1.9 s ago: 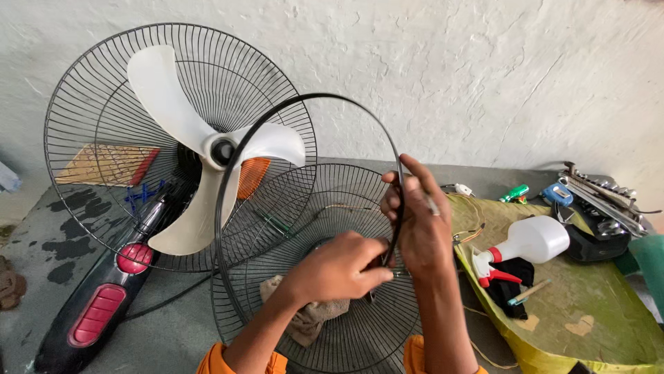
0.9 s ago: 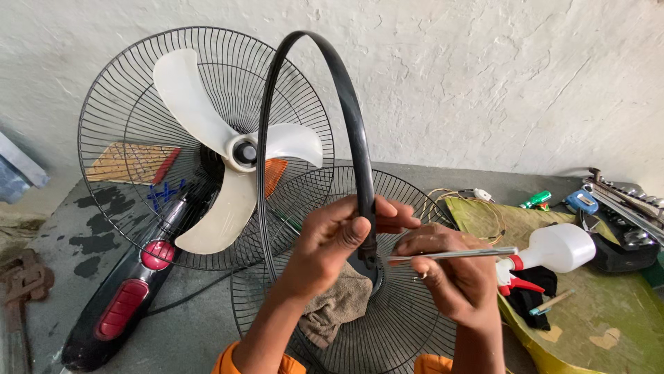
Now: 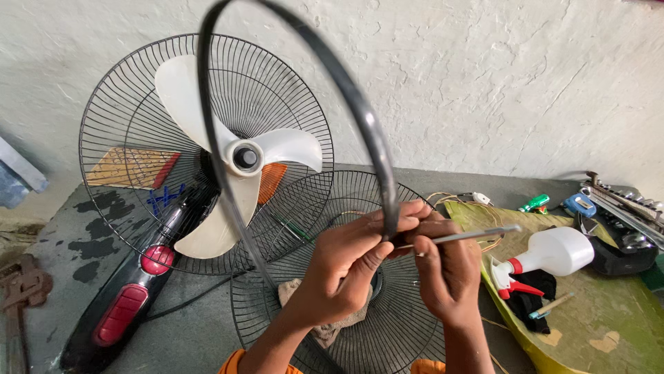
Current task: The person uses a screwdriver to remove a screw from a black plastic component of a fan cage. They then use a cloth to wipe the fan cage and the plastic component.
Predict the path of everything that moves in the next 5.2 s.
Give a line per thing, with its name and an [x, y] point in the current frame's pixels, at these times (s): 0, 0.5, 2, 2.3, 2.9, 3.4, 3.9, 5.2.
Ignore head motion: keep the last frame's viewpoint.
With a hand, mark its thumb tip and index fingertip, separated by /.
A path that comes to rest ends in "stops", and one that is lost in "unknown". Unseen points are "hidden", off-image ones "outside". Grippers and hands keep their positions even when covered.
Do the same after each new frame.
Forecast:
black plastic fan cage rim: [301, 29] [305, 56] [207, 249] [265, 160] [211, 52] [190, 42] [149, 166] [214, 234]
thin metal screwdriver: [462, 237] [435, 229] [422, 250] [408, 248] [425, 232] [432, 237] [503, 232] [402, 251]
left hand: [390, 242]/[411, 218] [378, 245]/[403, 233] [352, 210]/[347, 214] [340, 197]/[334, 205] [359, 199]/[360, 218] [361, 199]/[363, 208] [299, 168]/[301, 174] [353, 201]/[356, 193]
right hand: [422, 235]/[414, 233] [396, 244]/[395, 233] [368, 259]/[384, 226] [362, 255]/[380, 225] [377, 225]/[399, 207] [416, 222]/[407, 204] [473, 200]/[465, 193] [376, 226]/[380, 216]

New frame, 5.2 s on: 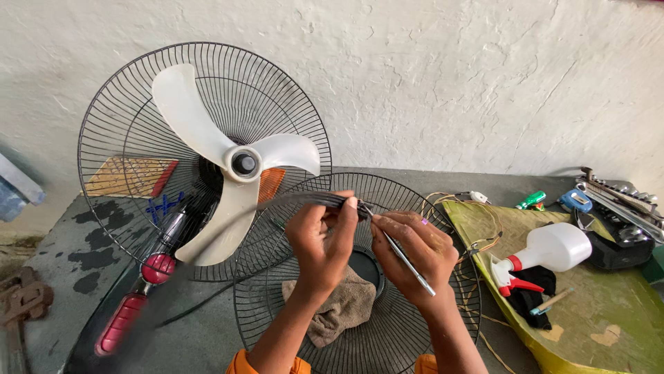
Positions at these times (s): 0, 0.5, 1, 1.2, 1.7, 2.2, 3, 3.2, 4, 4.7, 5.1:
black plastic fan cage rim: [213, 241] [179, 157] [292, 175] [327, 205] [363, 206] [389, 212] [199, 76] [206, 77] [203, 77] [520, 75] [525, 67]
thin metal screwdriver: [399, 252] [415, 242] [426, 225] [420, 227] [427, 226] [427, 225] [427, 223] [433, 223] [407, 232] [392, 242] [408, 218]
left hand: [350, 205]/[352, 197] [346, 201]/[350, 195] [366, 214]/[369, 202] [375, 248]/[375, 240] [377, 232]/[365, 231] [377, 220]/[364, 232] [341, 193]/[349, 191] [347, 196]/[353, 192] [361, 206]/[365, 195] [349, 205]/[353, 196] [356, 208]/[360, 199]
right hand: [373, 229]/[377, 219] [388, 226]/[390, 214] [386, 231]/[384, 226] [380, 230]/[383, 226] [391, 235]/[390, 228] [402, 228]/[397, 227] [393, 227]/[390, 225] [399, 227]/[397, 225] [371, 237]/[379, 230] [365, 234]/[376, 239] [373, 231]/[377, 233]

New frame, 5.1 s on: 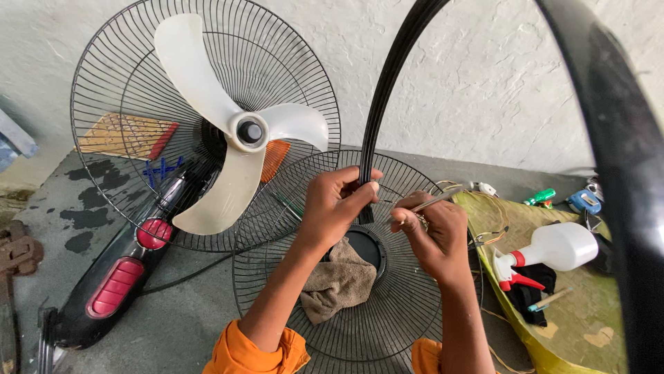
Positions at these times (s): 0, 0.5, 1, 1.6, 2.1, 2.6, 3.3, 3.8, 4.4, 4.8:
black plastic fan cage rim: [586, 52] [437, 67] [314, 111] [153, 47] [169, 121] [164, 144] [181, 161] [182, 155] [178, 145] [178, 144]
thin metal screwdriver: [431, 202] [409, 218] [411, 219] [411, 214] [416, 213] [419, 222] [405, 221] [409, 227] stops
left hand: [375, 186]/[380, 177] [365, 175]/[371, 167] [363, 171]/[368, 170] [353, 164]/[357, 165] [367, 170]/[370, 173] [342, 155]/[344, 161] [348, 159]/[351, 171] stops
right hand: [393, 211]/[395, 214] [400, 202]/[398, 193] [390, 202]/[396, 193] [400, 191]/[405, 189] [398, 191]/[407, 184] [406, 200]/[408, 188] [392, 194]/[397, 188] [395, 201]/[395, 196] stops

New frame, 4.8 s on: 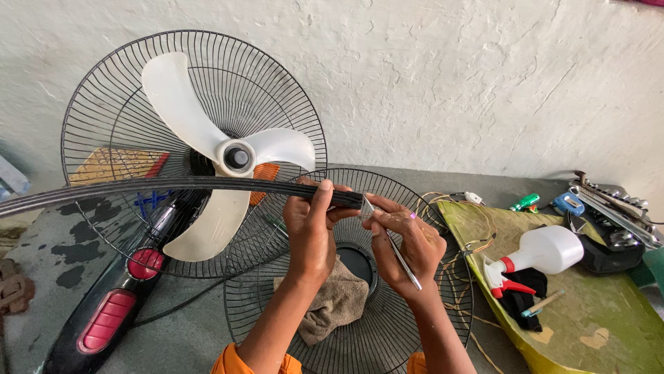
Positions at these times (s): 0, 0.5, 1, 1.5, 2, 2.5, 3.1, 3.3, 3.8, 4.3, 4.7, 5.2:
black plastic fan cage rim: [156, 184] [156, 178] [156, 160] [154, 155] [153, 159] [148, 164] [130, 165] [133, 168] [141, 152] [140, 153] [142, 140] [149, 160]
thin metal screwdriver: [393, 244] [395, 245] [393, 248] [398, 248] [399, 247] [390, 244] [395, 242] [391, 240] [399, 243] [399, 239] [397, 237] [417, 240]
left hand: [326, 184]/[331, 195] [323, 183]/[332, 189] [322, 183]/[329, 187] [323, 183]/[328, 187] [328, 186]/[330, 186] [330, 186]/[333, 186] [331, 186]/[333, 186] [330, 186]/[332, 186] [330, 187]/[334, 187] [332, 188]/[337, 189] [339, 190]/[343, 195] [343, 189]/[348, 195]

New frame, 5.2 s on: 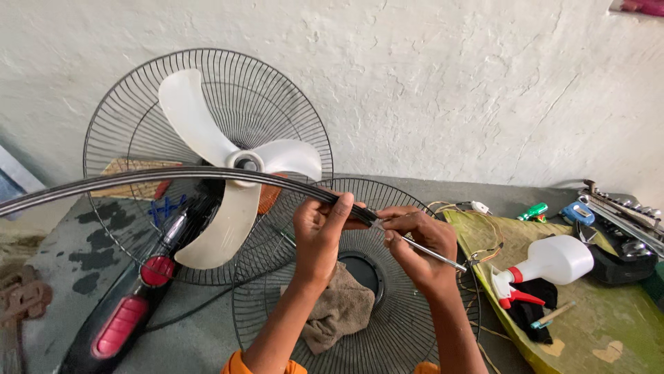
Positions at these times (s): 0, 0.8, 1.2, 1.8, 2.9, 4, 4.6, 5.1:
black plastic fan cage rim: [166, 172] [184, 213] [197, 240] [212, 261] [224, 268] [221, 267] [225, 271] [190, 229]
thin metal screwdriver: [420, 247] [406, 250] [424, 248] [424, 254] [420, 247] [418, 241] [423, 237] [428, 244]
left hand: [347, 198]/[352, 204] [346, 198]/[343, 211] [346, 204]/[349, 212] [346, 208]/[352, 211] [352, 209]/[356, 214] [350, 208]/[352, 213] [354, 210]/[354, 215] [337, 196]/[337, 202]
right hand: [390, 236]/[387, 230] [378, 238]/[382, 229] [387, 229]/[390, 223] [388, 227]/[392, 226] [387, 227]/[387, 225] [382, 224]/[383, 221] [388, 223]/[387, 222] [394, 231]/[392, 233]

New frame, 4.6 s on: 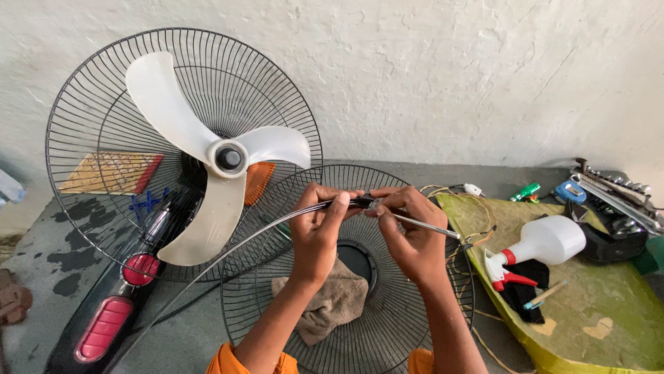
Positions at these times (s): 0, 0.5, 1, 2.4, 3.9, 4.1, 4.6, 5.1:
black plastic fan cage rim: [207, 266] [167, 224] [164, 168] [139, 191] [187, 159] [277, 209] [226, 222] [345, 146]
thin metal screwdriver: [416, 222] [421, 230] [416, 218] hidden [402, 284] stops
grey-brown cloth: [332, 299] [332, 299] [332, 299] [330, 301] [365, 262] [371, 235] [372, 240] [384, 263]
left hand: [343, 197]/[344, 202] [324, 183]/[326, 188] [327, 188]/[325, 178] [347, 209]/[353, 184] [345, 197]/[343, 198] [345, 199]/[353, 196] [349, 199]/[358, 197] [348, 212]/[357, 218]
right hand: [379, 210]/[378, 209] [385, 218]/[384, 220] [387, 206]/[388, 195] [365, 284]/[365, 265] [357, 223]/[353, 201] [372, 204]/[368, 186] [371, 210]/[366, 194] [372, 232]/[364, 216]

